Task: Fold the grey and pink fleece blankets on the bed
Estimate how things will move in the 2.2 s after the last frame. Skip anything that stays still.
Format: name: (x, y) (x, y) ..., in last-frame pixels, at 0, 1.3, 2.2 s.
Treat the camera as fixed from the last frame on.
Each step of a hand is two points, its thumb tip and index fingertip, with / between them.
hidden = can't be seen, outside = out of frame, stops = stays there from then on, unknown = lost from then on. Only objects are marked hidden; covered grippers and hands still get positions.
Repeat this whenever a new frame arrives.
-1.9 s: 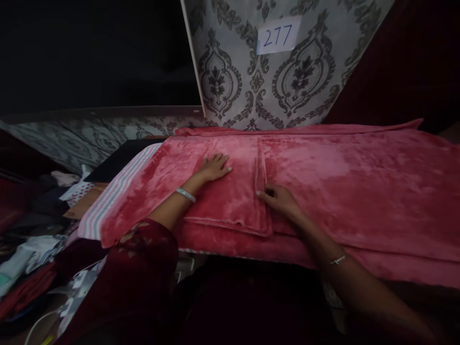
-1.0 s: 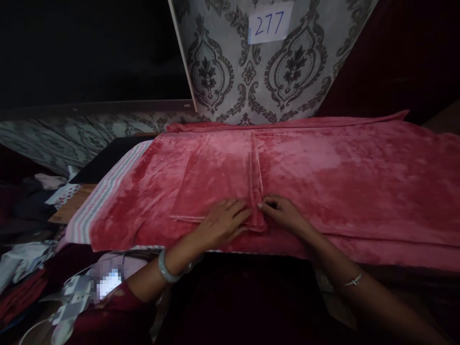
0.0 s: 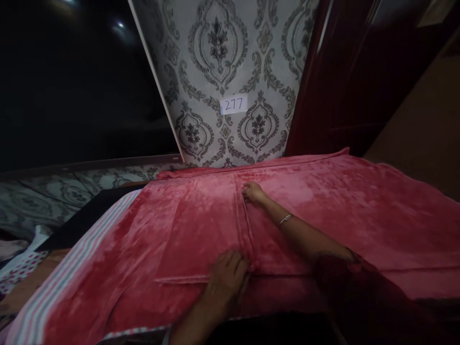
pink fleece blanket: (277, 216) (266, 217) (259, 224)
left hand: (246, 266)/(250, 262) (250, 267)/(253, 265) (229, 227)/(237, 230)

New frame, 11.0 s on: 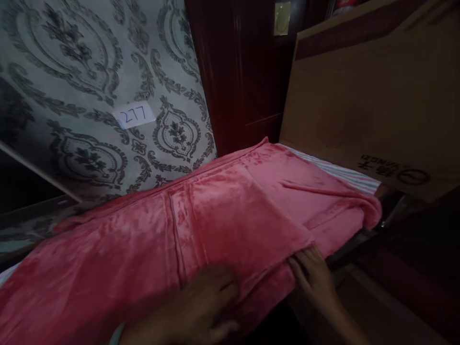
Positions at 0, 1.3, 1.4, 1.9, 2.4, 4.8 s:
pink fleece blanket: (194, 235) (197, 237) (199, 238) (199, 240) (192, 249) (127, 281)
left hand: (237, 318)/(236, 302) (212, 192)/(200, 186) (212, 192)/(200, 186) (197, 197)/(190, 185) (181, 236)/(175, 221) (156, 289)/(136, 255)
right hand: (295, 261)/(289, 255) (230, 179)/(232, 174) (230, 179)/(233, 174) (228, 187)/(228, 176) (215, 246)/(209, 225) unknown

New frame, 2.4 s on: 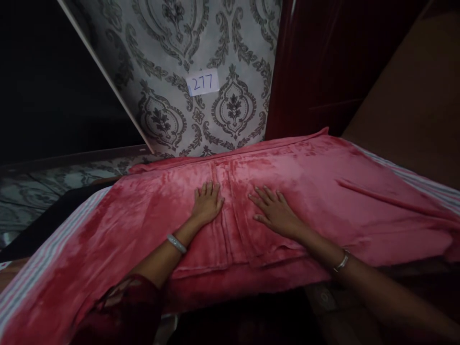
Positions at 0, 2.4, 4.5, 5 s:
pink fleece blanket: (230, 211) (208, 207) (167, 233) (151, 227)
left hand: (222, 198)/(218, 185) (232, 218)/(216, 191) (156, 270)/(145, 254) (125, 241)/(106, 220)

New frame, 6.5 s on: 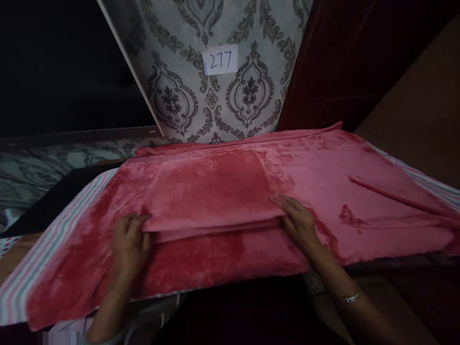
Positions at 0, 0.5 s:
right hand: (283, 214)/(270, 200) (279, 201)/(273, 188)

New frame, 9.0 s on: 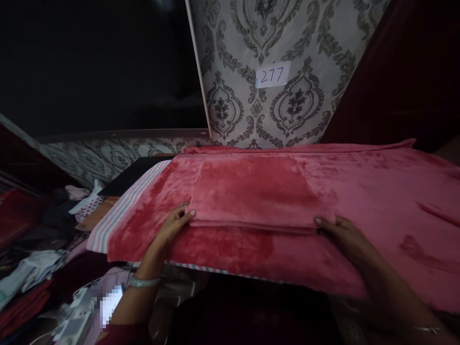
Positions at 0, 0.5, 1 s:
left hand: (198, 214)/(195, 213) (236, 171)/(236, 162) (233, 146)/(232, 145)
right hand: (313, 219)/(320, 229) (273, 170)/(271, 159) (266, 145)/(265, 142)

